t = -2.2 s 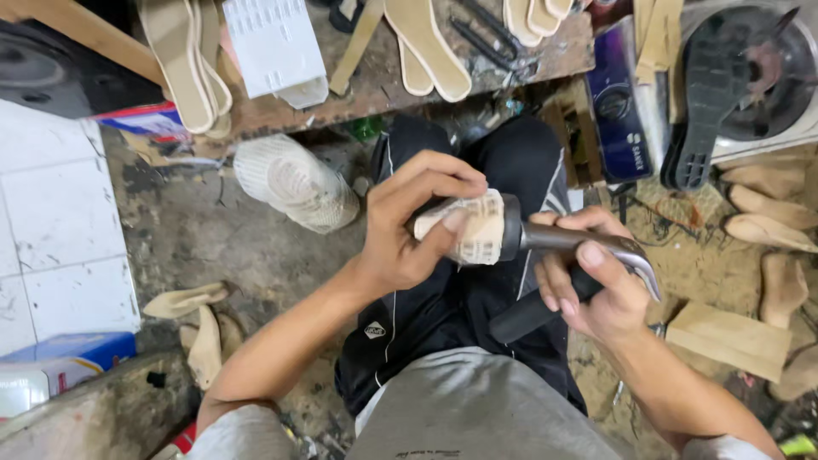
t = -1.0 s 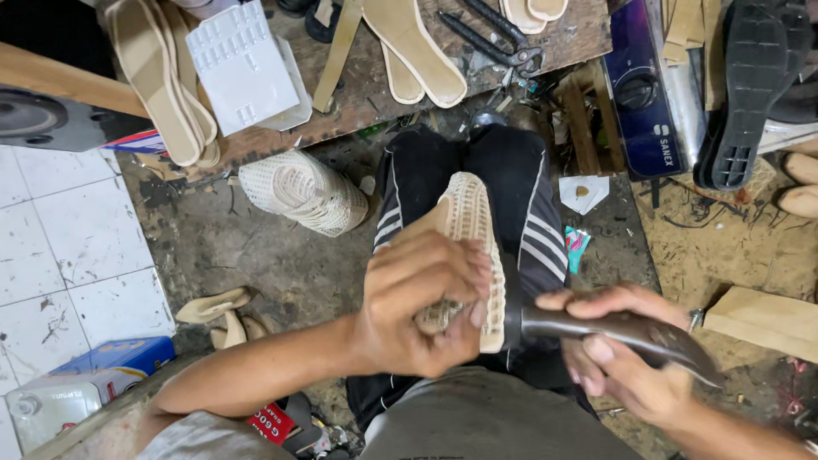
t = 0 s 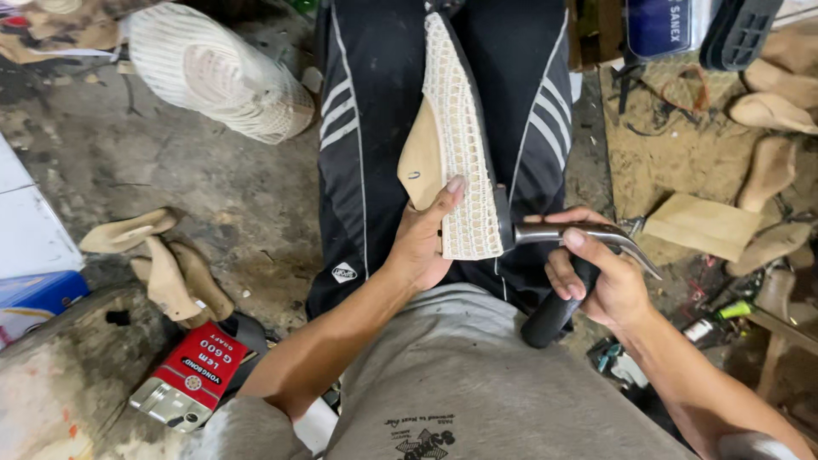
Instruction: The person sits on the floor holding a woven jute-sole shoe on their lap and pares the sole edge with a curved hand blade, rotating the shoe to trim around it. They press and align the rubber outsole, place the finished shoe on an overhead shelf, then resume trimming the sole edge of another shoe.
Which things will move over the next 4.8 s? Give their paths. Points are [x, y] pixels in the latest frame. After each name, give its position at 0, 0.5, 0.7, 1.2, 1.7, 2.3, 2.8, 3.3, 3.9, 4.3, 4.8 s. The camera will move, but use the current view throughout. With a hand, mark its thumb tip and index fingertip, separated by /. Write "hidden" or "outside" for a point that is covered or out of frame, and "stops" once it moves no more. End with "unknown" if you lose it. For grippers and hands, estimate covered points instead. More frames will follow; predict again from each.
cream woven shoe on a wooden last: [456, 147] [456, 133] [461, 134] [463, 135] [471, 141] [467, 139] [465, 145] [466, 145] [470, 156] [468, 147] [472, 170]
cobbler's hammer with black handle: [582, 249] [581, 237] [583, 236] [591, 217] [598, 171] [582, 180] [579, 148] [586, 117] [592, 79] [600, 52] [588, 123]
left hand: [452, 190]/[463, 173] [460, 193]/[456, 174] [464, 195]/[460, 180] [469, 196]/[463, 180] [476, 207]/[471, 190] [469, 198]/[466, 181] [466, 201]/[463, 187] [469, 202]/[468, 191] [475, 216]/[474, 202] [473, 207]/[468, 192] [474, 234]/[468, 206]
right hand: [574, 237]/[554, 224] [551, 233]/[539, 218] [553, 233]/[544, 220] [550, 213]/[543, 200] [532, 195]/[523, 177] [550, 171]/[540, 165] [539, 137]/[534, 127] [540, 104]/[538, 102] [533, 91]/[532, 74] [533, 82]/[526, 64] [560, 118]/[546, 111]

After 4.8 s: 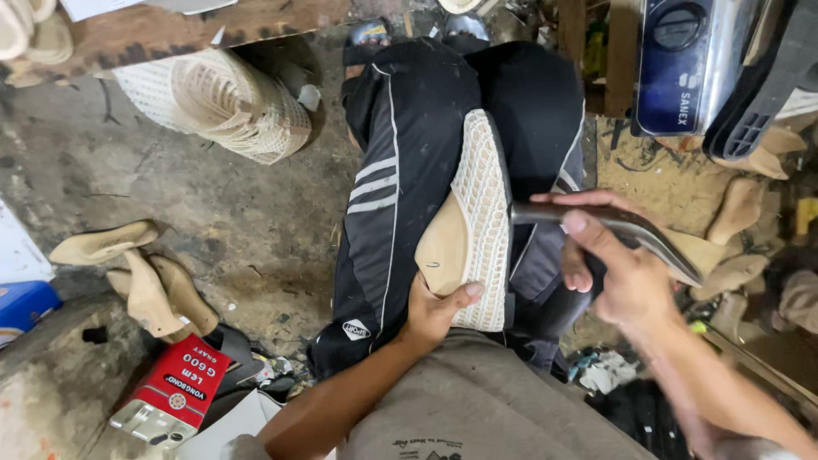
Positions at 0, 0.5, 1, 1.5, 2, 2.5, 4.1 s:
cream woven shoe on a wooden last: [474, 224] [480, 234] [483, 230] [466, 213] [464, 132] [467, 113] [487, 102]
cobbler's hammer with black handle: [601, 227] [621, 181] [611, 149] [631, 178] [740, 279] [759, 273] [725, 414]
left hand: [474, 289]/[468, 258] [484, 298]/[474, 271] [485, 293]/[474, 265] [461, 264]/[456, 231] [360, 148]/[336, 99] [369, 104]/[341, 57] [398, 83]/[373, 41]
right hand: [575, 219]/[561, 204] [544, 203]/[539, 177] [548, 170]/[542, 144] [596, 107]/[574, 94] [634, 198]/[636, 174] [621, 177]/[640, 146] [574, 292]/[541, 244]

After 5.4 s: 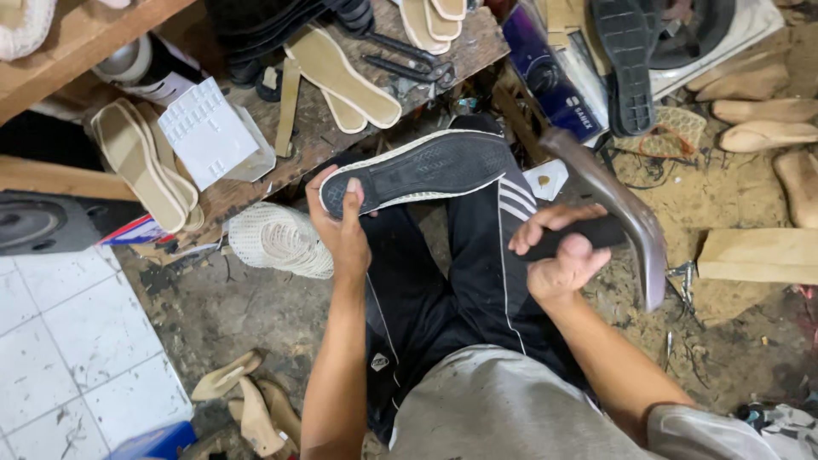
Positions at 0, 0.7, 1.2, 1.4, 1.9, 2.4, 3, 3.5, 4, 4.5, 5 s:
cream woven shoe on a wooden last: [415, 171] [414, 169] [417, 163] [402, 167] [407, 205] [435, 245] [430, 243] [449, 233] [403, 190] [410, 192] [417, 187]
cobbler's hammer with black handle: [616, 220] [618, 220] [412, 208] [466, 218] [499, 333] stops
small black rubber heel piece: [268, 83] [268, 83] [268, 83] [268, 83] [268, 83] [268, 83] [264, 93] [347, 86] [489, 156] [491, 184] [504, 198]
left hand: [352, 181]/[336, 167] [350, 182]/[336, 166] [311, 176]/[340, 157] [294, 187]/[333, 158] [353, 235]/[341, 209] [404, 285]/[396, 248] [400, 280]/[392, 245] [434, 291]/[420, 217] [399, 222]/[406, 201] [411, 219]/[411, 203] [420, 217]/[421, 203]
right hand: [582, 230]/[560, 218] [542, 201]/[534, 210] [407, 219]/[421, 224] [445, 229]/[439, 203] [517, 298]/[509, 290] [308, 120]/[295, 119] [270, 112]/[265, 77] [366, 56]/[343, 84] [507, 167]/[486, 145] [504, 197]/[486, 170] [516, 198]/[501, 172]

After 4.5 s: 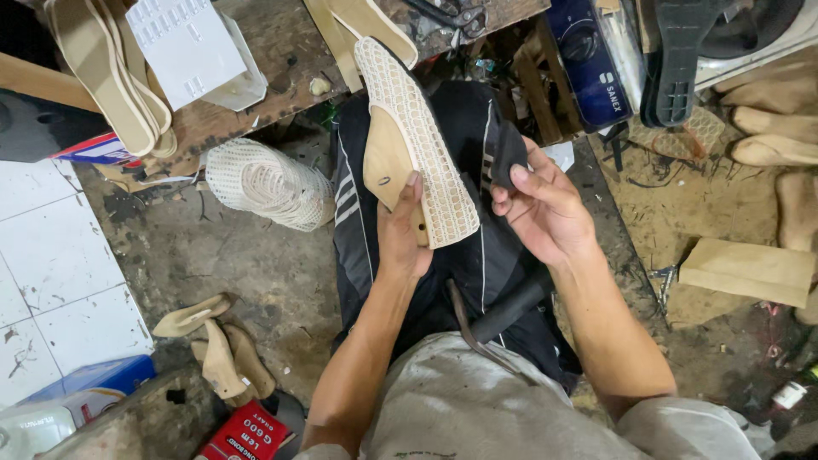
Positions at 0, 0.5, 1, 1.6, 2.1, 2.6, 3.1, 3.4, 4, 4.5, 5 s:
cream woven shoe on a wooden last: [415, 151] [424, 147] [421, 145] [419, 154] [414, 163] [416, 162] [418, 162] [416, 159] [418, 155] [417, 148] [437, 134]
small black rubber heel piece: [509, 156] [519, 173] [517, 187] [502, 219] [502, 237] [502, 236] [490, 203] [493, 215] [524, 121] outside hidden
left hand: [412, 181]/[415, 164] [422, 181]/[424, 166] [422, 180]/[424, 166] [416, 195]/[425, 169] [410, 205]/[428, 173] [418, 205]/[424, 177] [418, 202]/[419, 184] [418, 202]/[417, 184] [414, 195]/[418, 176] [425, 181]/[431, 164] [437, 181]/[444, 162]
right hand: [521, 172]/[505, 139] [533, 176]/[521, 144] [510, 196]/[516, 173] [500, 218]/[510, 206] [495, 237]/[514, 225] [490, 225]/[508, 214] [482, 204]/[503, 193] [481, 205]/[502, 193] [524, 124]/[530, 121] outside [532, 300]/[491, 293]

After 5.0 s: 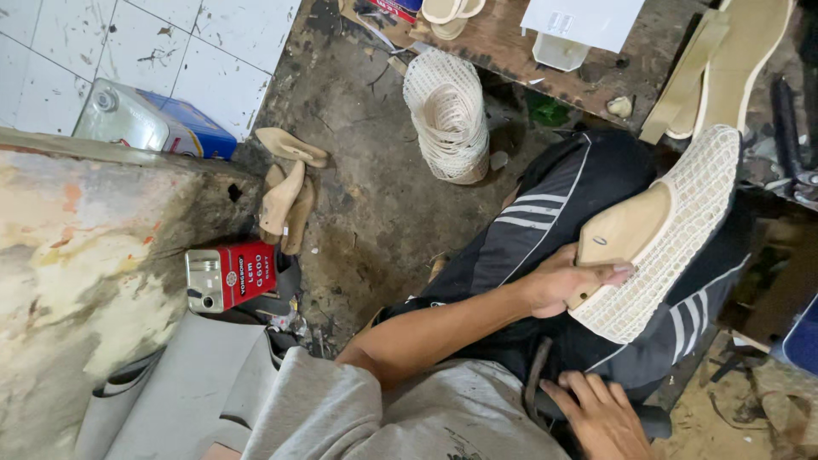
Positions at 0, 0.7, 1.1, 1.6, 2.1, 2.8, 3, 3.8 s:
cream woven shoe on a wooden last: [658, 234] [577, 319] [574, 317] [576, 320] [573, 312] [573, 306] [571, 306] [567, 321]
cobbler's hammer with black handle: [550, 399] [698, 442] [700, 427] [671, 409] [674, 420] outside [681, 458] [662, 431]
left hand: [616, 268]/[632, 257] [552, 352]/[557, 339] [548, 353]/[551, 331] [553, 366]/[552, 341] [552, 351]/[555, 328] [553, 343]/[560, 321] [554, 335]/[557, 320] [539, 363]/[543, 347]
right hand: [577, 418]/[547, 377] [625, 427]/[611, 404] [632, 419]/[614, 397] [597, 411]/[594, 391] [595, 401]/[600, 383] [581, 409]/[589, 387] [610, 415]/[605, 398] [599, 425]/[597, 411]

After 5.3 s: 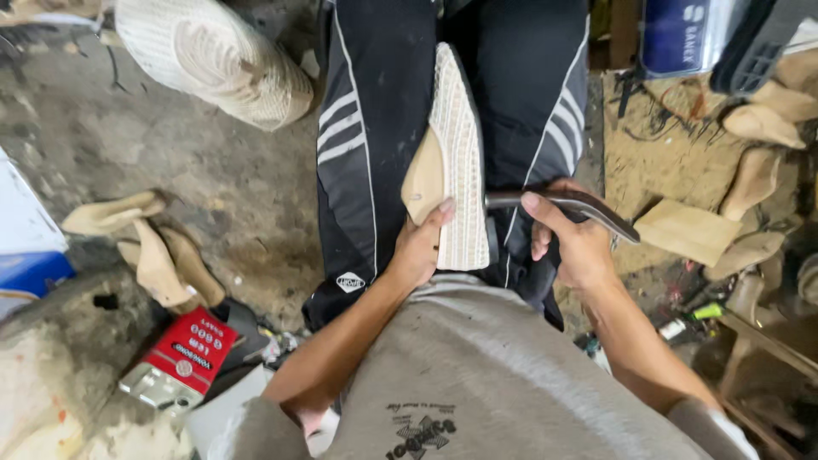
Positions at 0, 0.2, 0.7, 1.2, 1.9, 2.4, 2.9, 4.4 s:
cream woven shoe on a wooden last: [450, 164] [468, 168] [468, 20] [474, 16] [473, 14] [457, 18] [468, 12] [475, 93]
cobbler's hammer with black handle: [565, 207] [590, 212] [617, 165] [569, 109] [677, 154] [747, 148] outside [520, 286]
left hand: [451, 204]/[459, 193] [455, 213]/[464, 188] outside outside outside outside outside [278, 58]/[401, 29]
right hand: [531, 202]/[537, 200] [567, 200]/[563, 195] [565, 174]/[582, 132] [502, 120]/[505, 115] [634, 133]/[613, 130] [662, 145]/[620, 145] [739, 296]/[711, 175] [494, 132]/[555, 55]

